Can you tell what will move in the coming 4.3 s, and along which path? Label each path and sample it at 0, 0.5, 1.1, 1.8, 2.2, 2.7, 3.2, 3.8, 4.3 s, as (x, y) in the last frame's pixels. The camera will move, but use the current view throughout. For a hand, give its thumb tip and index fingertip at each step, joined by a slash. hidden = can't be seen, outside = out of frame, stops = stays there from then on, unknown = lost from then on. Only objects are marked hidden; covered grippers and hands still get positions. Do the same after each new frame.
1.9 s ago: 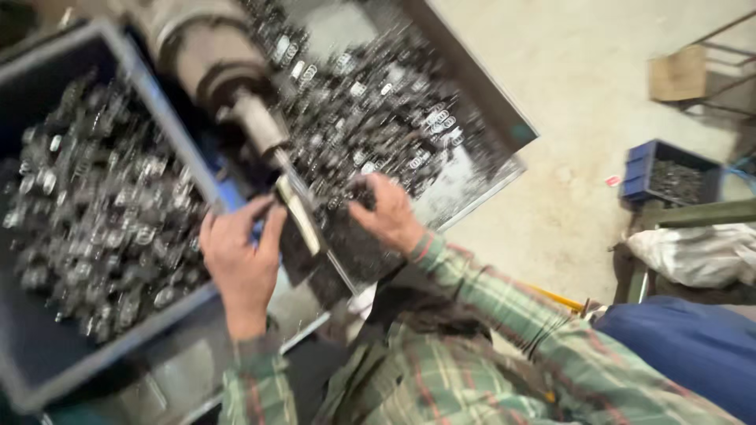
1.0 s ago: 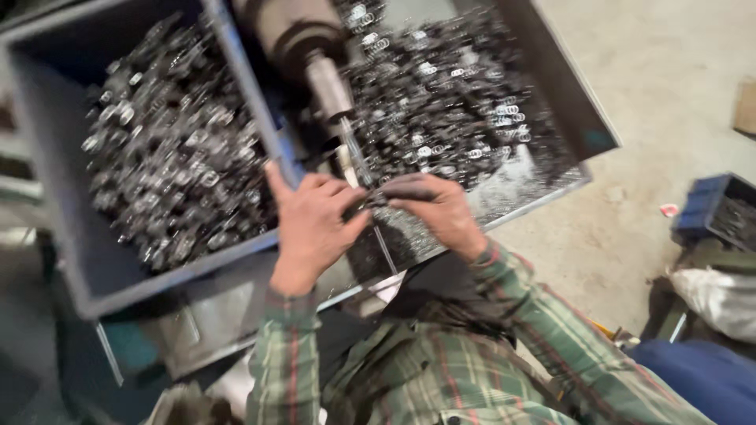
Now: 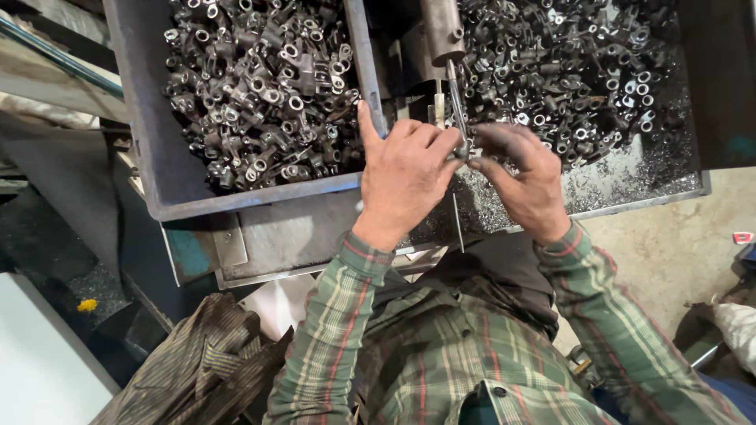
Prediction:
small dark metal rocker arm: (465, 153) (464, 147) (491, 121) (528, 135) (516, 140) hidden hidden hidden hidden
small dark metal rocker arm: hidden hidden hidden hidden hidden (631, 130) (599, 157) (534, 141) (533, 132)
left hand: (459, 162)/(454, 138) (435, 151)/(441, 144) (457, 128)/(466, 114) (515, 153)/(513, 126) (497, 144)/(495, 131) (451, 91)/(440, 68) (545, 174)/(514, 121) (523, 157)/(519, 136) (513, 150)/(512, 133)
right hand: (474, 161)/(479, 129) (476, 158)/(479, 137) (499, 126)/(499, 106) (539, 139)/(542, 120) (527, 143)/(526, 126) (623, 140)/(630, 119) (631, 152)/(625, 136) (557, 138)/(551, 124) (552, 133)/(543, 114)

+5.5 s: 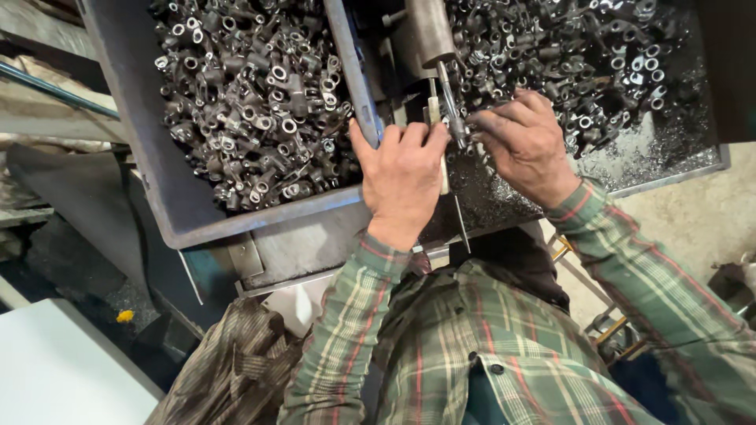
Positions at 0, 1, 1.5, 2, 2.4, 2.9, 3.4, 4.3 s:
small dark metal rocker arm: hidden (543, 146) (514, 162) (461, 144) (457, 131) (448, 123) (464, 158) (479, 172)
left hand: (433, 145)/(441, 126) (353, 137)/(361, 122) (460, 176)/(440, 159) (445, 158)/(440, 153) (430, 147)/(433, 137) (423, 138)/(424, 133) (443, 165)/(440, 162) (469, 190)/(451, 159)
right hand: (479, 134)/(473, 115) (534, 160)/(545, 133) (524, 164)/(529, 145) (476, 144)/(478, 114) (472, 128)/(473, 101) (463, 120)/(463, 91) (487, 163)/(476, 137) (500, 170)/(489, 161)

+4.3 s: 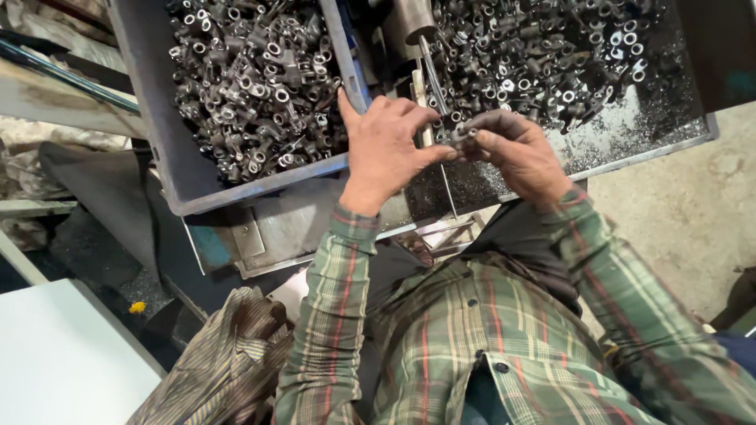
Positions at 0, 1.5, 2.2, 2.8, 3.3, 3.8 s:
small dark metal rocker arm: (463, 138) (446, 118) (447, 106) (445, 101) (441, 107) (377, 67)
left hand: (450, 151)/(433, 122) (448, 127)/(434, 112) (423, 112)/(421, 105) (424, 110)/(424, 102) (428, 122)/(422, 104) (367, 93)/(370, 92)
right hand: (483, 135)/(473, 127) (463, 129)/(461, 100) (463, 112)/(461, 90) (462, 101)/(467, 68) (455, 105)/(458, 74) (521, 117)/(536, 91)

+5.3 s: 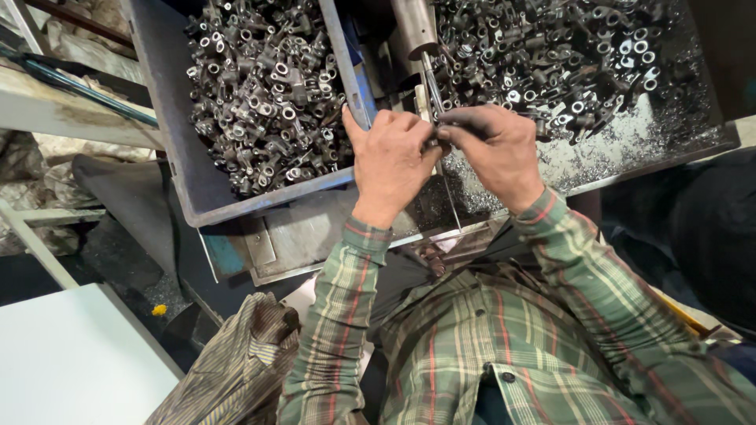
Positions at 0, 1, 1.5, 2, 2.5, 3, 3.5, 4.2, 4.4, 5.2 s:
small dark metal rocker arm: (439, 133) (446, 126) (446, 126) (445, 124) (437, 123) (294, 93) hidden hidden hidden hidden
small dark metal rocker arm: hidden hidden hidden hidden hidden (547, 142) (477, 146) (451, 124) (445, 115) (446, 109)
left hand: (442, 150)/(427, 133) (422, 134)/(424, 130) (418, 127)/(423, 117) (417, 131)/(423, 115) (424, 136)/(420, 118) (298, 118)/(307, 102) (457, 163)/(441, 134) (434, 132)/(429, 129) (427, 132)/(427, 123) (424, 121)/(429, 116)
right hand: (449, 130)/(447, 113) (463, 132)/(454, 111) (459, 122)/(457, 96) (462, 121)/(456, 95) (452, 127)/(448, 101) (544, 150)/(555, 126) (494, 127)/(490, 143) (464, 101)/(459, 128) (448, 93)/(456, 127) (457, 77)/(439, 107)

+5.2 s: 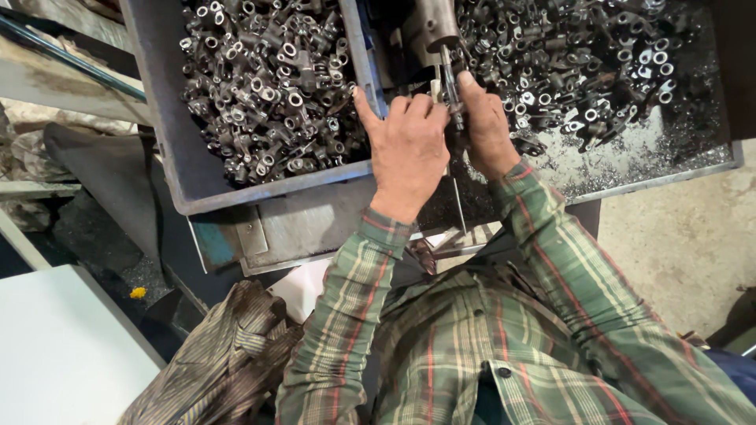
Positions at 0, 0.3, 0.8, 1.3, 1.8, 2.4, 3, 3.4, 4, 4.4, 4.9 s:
small dark metal rocker arm: (457, 111) (453, 113) (444, 151) hidden hidden hidden hidden hidden hidden hidden hidden
small dark metal rocker arm: hidden hidden hidden (549, 146) (467, 134) (460, 109) (455, 114) (390, 100) hidden hidden hidden
small dark metal rocker arm: hidden hidden hidden hidden hidden hidden hidden (556, 127) (491, 148) (468, 125) (462, 111)
left hand: (434, 122)/(440, 117) (429, 124)/(434, 122) (442, 150)/(437, 148) (427, 125)/(418, 106) (449, 140)/(446, 135) (435, 124)/(442, 117) (436, 127)/(443, 122) (391, 122)/(391, 110) (469, 158)/(454, 139) (449, 133)/(446, 130) (439, 124)/(444, 121)
right hand: (471, 78)/(448, 107) (466, 84)/(446, 118) (490, 143)/(476, 170) (543, 150)/(546, 134) (480, 129)/(481, 115) (468, 73)/(463, 115) (467, 83)/(449, 111) (542, 130)/(553, 121) (516, 145)/(515, 136) (481, 126)/(482, 114) (468, 77)/(465, 123)

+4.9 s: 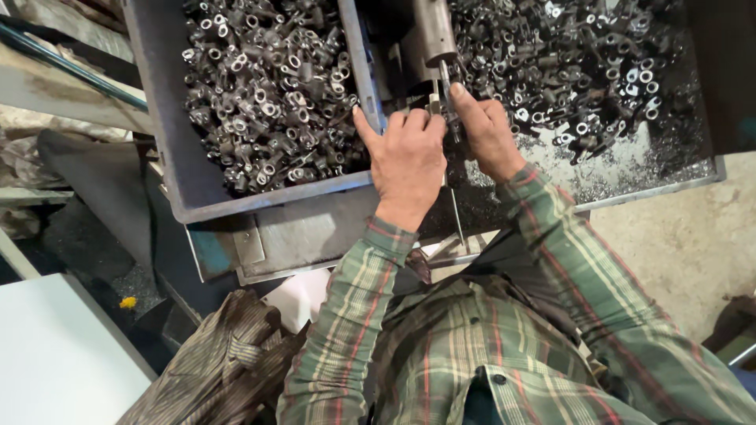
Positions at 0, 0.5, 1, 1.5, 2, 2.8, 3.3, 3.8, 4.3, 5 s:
small dark metal rocker arm: (454, 123) (447, 122) (369, 113) hidden hidden hidden hidden hidden hidden hidden
small dark metal rocker arm: hidden hidden hidden (598, 155) (473, 163) (451, 125) (450, 127) (418, 164) hidden hidden
small dark metal rocker arm: hidden hidden hidden hidden hidden hidden hidden hidden (564, 148) (594, 139)
left hand: (431, 135)/(436, 132) (431, 131)/(431, 131) (373, 130)/(379, 121) (374, 133)/(374, 116) (460, 175)/(446, 151) (431, 129)/(434, 127) (434, 135)/(429, 137) (414, 164)/(407, 156) (332, 107)/(335, 98) (418, 143)/(407, 129)
right hand: (459, 90)/(456, 135) (459, 91)/(434, 126) (538, 159)/(549, 160) (601, 160)/(620, 154) (491, 163)/(487, 147) (455, 85)/(446, 127) (463, 86)/(436, 120) (465, 161)/(460, 184) (561, 151)/(573, 161) (583, 148)/(594, 131)

